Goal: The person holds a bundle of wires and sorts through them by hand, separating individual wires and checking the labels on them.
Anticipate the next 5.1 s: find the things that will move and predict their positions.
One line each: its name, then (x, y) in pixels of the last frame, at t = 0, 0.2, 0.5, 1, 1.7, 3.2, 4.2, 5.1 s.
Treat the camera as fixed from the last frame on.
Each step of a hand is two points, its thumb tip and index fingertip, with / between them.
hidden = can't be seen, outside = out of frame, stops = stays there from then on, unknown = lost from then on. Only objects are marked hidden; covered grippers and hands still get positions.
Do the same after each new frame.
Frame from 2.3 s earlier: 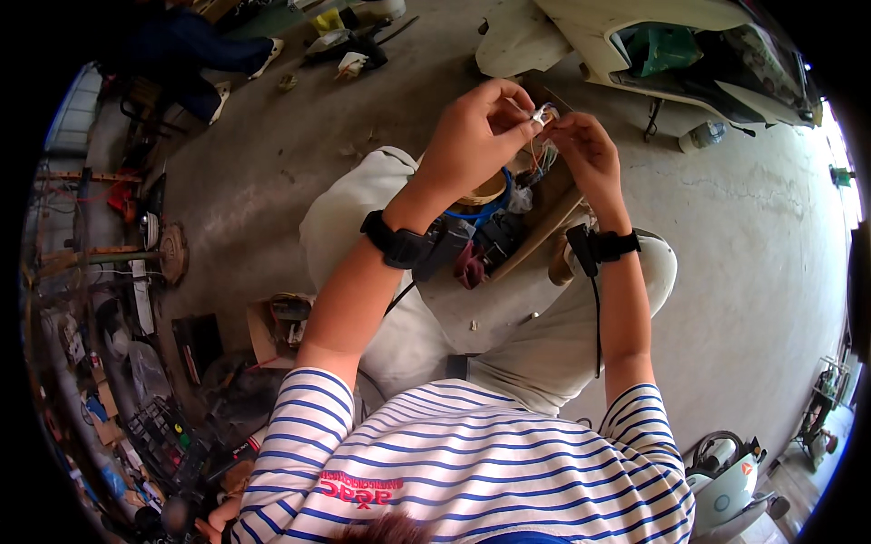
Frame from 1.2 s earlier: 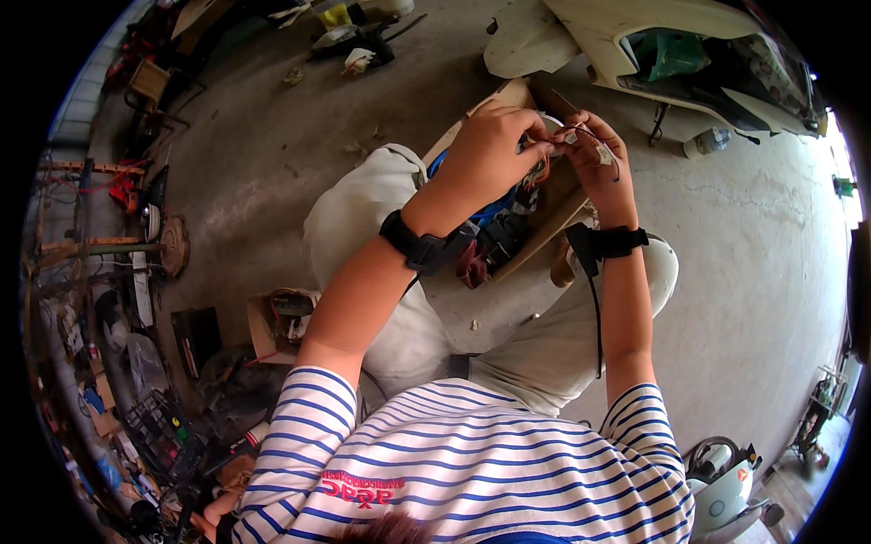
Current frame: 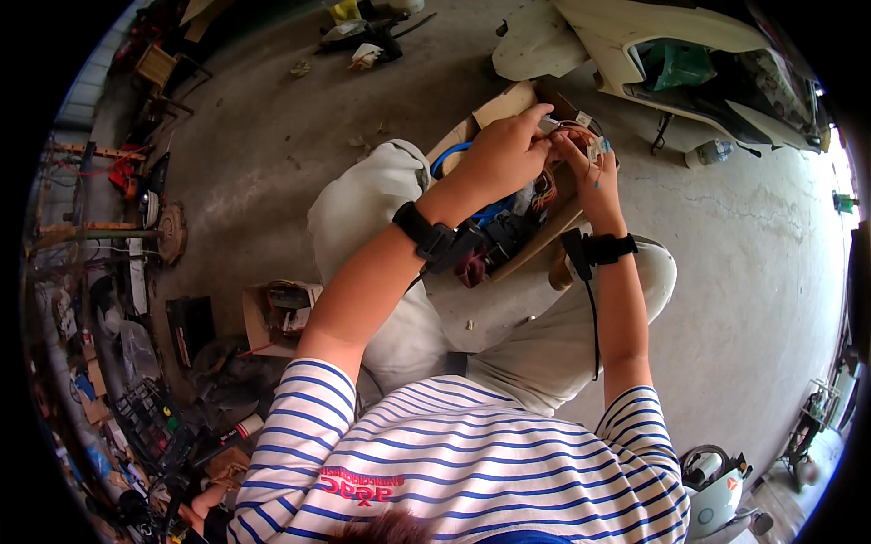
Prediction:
bundle of colored wires with white labels: (572, 144) (574, 144) (577, 143) (565, 134) (560, 126) (551, 134) (554, 138) (555, 140)
left hand: (544, 141)/(548, 108) (550, 150)/(553, 113) (556, 150)/(557, 115) (547, 134)/(537, 118) (537, 122)/(524, 115) (544, 128)/(540, 124) (547, 115)/(546, 114) (549, 122)/(547, 122)
right hand: (558, 138)/(553, 136) (560, 141)/(553, 141) (555, 150)/(550, 147) (581, 134)/(564, 141) (603, 121)/(577, 120) (555, 141)/(543, 144) (559, 138)/(556, 154) (565, 136)/(562, 127)

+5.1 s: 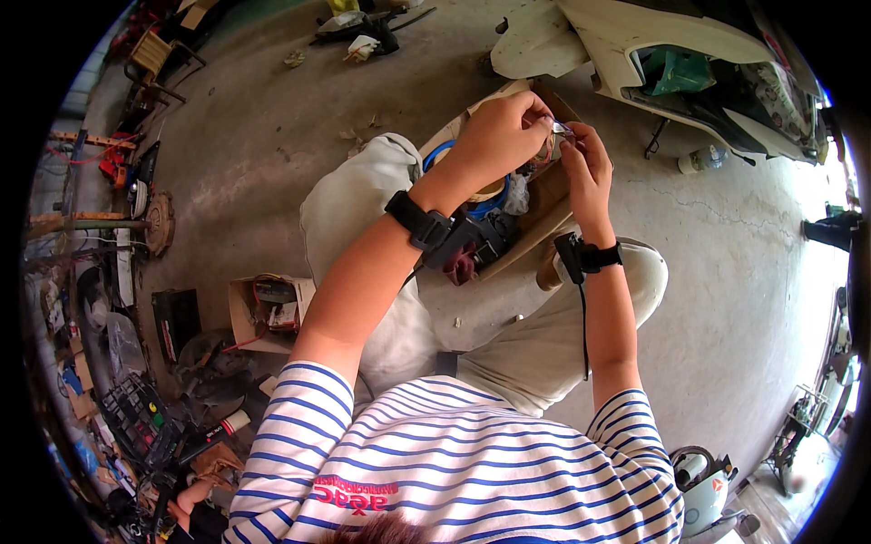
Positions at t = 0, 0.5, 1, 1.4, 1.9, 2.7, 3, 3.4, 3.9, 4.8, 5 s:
bundle of colored wires with white labels: (554, 140) (561, 148) (554, 152) (562, 156) (568, 176) (575, 185) (569, 169) (575, 167) (584, 179) (597, 180) (595, 179)
left hand: (549, 122)/(547, 122) (549, 132)/(543, 128) (549, 121)/(543, 115) (503, 79)/(501, 75) (584, 152)/(563, 163) (581, 122)/(564, 153) (561, 105)/(548, 137) (570, 131)/(562, 154) (583, 155)/(586, 172) (597, 165)/(604, 170) (591, 163)/(594, 159)
right hand: (564, 137)/(562, 128) (578, 135)/(578, 150) (589, 132)/(591, 153) (628, 130)/(620, 146) (583, 147)/(564, 153) (615, 147)/(613, 170) (616, 137)/(606, 154) (600, 143)/(584, 155) (606, 159)/(600, 180) (614, 161)/(605, 179) (606, 158)/(602, 179)

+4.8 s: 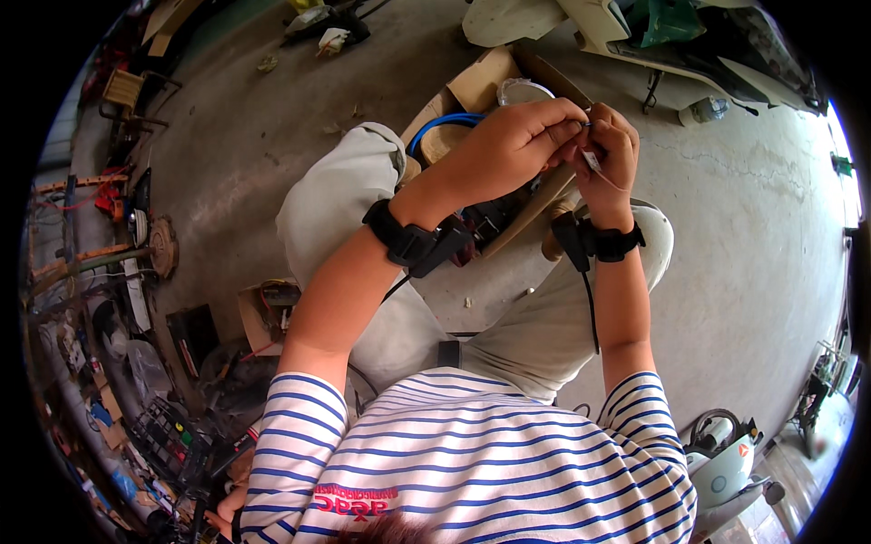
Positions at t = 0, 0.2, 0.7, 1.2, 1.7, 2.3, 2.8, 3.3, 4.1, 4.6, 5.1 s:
bundle of colored wires with white labels: (580, 147) (578, 146) (563, 144) (549, 142) (533, 150) (541, 153) (532, 151) (524, 155) (564, 121) (577, 130) (582, 137)
left hand: (577, 130)/(587, 135) (569, 128)/(574, 123) (538, 127)/(554, 112) (524, 125)/(540, 110) (508, 134)/(518, 120) (541, 125)/(545, 115) (518, 125)/(524, 116) (513, 126)/(520, 118) (502, 92)/(495, 87) (558, 100)/(555, 85) (568, 101)/(555, 96)
right hand: (597, 123)/(590, 145) (588, 120)/(587, 144) (575, 114)/(560, 127) (556, 114)/(551, 132) (534, 118)/(530, 133) (568, 121)/(576, 139) (546, 118)/(550, 145) (539, 122)/(539, 146) (614, 95)/(608, 111) (586, 110)/(576, 102) (588, 112)/(588, 103)

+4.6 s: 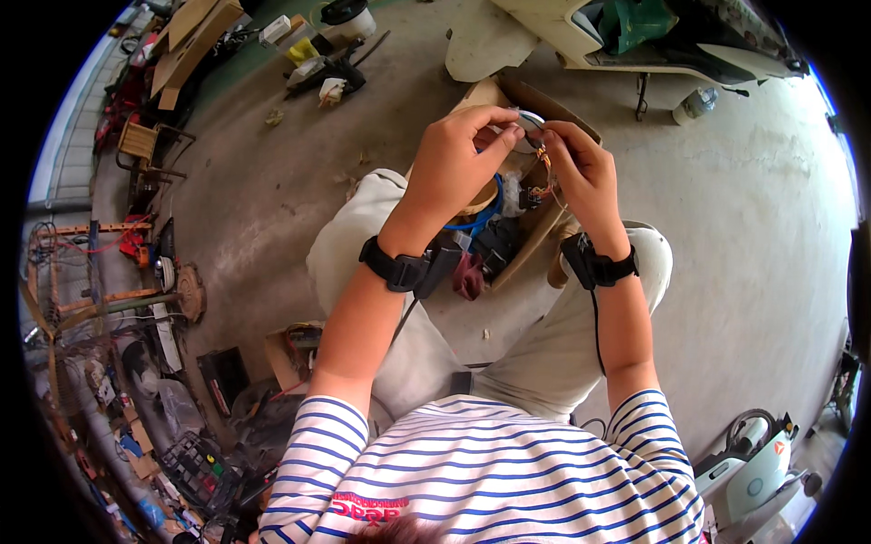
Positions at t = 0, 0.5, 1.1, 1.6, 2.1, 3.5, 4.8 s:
bundle of colored wires with white labels: (543, 158) (550, 163) (535, 167) (520, 170) (514, 172) (519, 144) (540, 125)
left hand: (518, 133)/(515, 118) (528, 132)/(518, 128) (510, 154)/(514, 141) (504, 159)/(508, 150) (507, 162)/(509, 150) (507, 120)/(512, 112) (532, 142)/(536, 140)
right hand: (549, 136)/(539, 130) (552, 137)/(552, 128) (538, 150)/(540, 134) (531, 155)/(527, 140) (527, 156)/(524, 144) (564, 108)/(546, 95) (556, 121)/(546, 117)

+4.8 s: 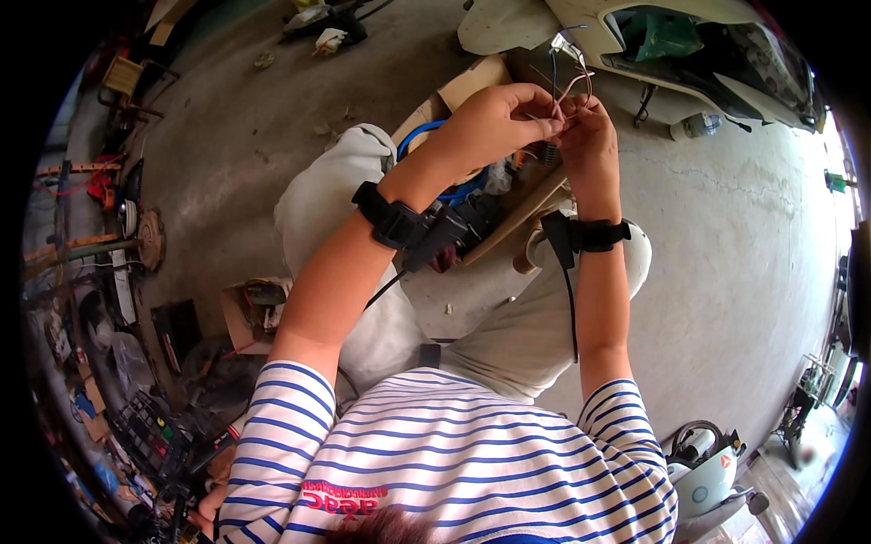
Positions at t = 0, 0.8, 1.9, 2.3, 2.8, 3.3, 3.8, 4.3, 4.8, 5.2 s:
bundle of colored wires with white labels: (563, 109) (540, 119) (551, 120) (538, 104) (514, 103) (521, 106) (550, 104) (549, 105) (533, 105) (530, 98)
left hand: (555, 124)/(557, 123) (524, 78)/(511, 95) (556, 104)/(560, 120) (514, 70)/(526, 80) (504, 63)/(528, 69) (528, 79)/(536, 81) (546, 132)/(529, 127) (540, 115)/(529, 106) (532, 108)/(537, 98) (526, 110)/(539, 79)
right hand: (578, 109)/(568, 102) (596, 108)/(583, 97) (600, 106)/(593, 89) (603, 102)/(598, 87) (542, 109)/(533, 86) (516, 122)/(507, 108) (562, 104)/(544, 95) (589, 99)/(576, 88) (568, 101)/(558, 86) (536, 109)/(530, 106)

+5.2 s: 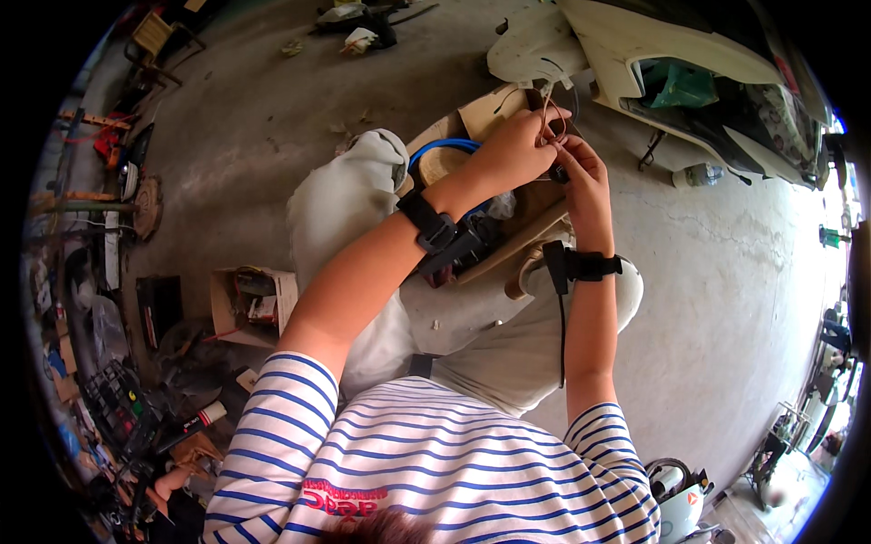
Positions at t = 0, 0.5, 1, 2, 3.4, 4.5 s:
bundle of colored wires with white labels: (555, 133) (567, 141) (561, 143) (586, 148) (579, 145) (596, 157)
left hand: (550, 144)/(566, 116) (544, 129)/(558, 110) (528, 125)/(504, 44) (561, 145)/(529, 106) (571, 150)/(576, 152) (588, 148)/(598, 144)
right hand: (559, 144)/(554, 141) (591, 141)/(593, 137) (618, 141)/(606, 136) (668, 164)/(647, 155) (585, 157)/(583, 150) (613, 154)/(610, 146)

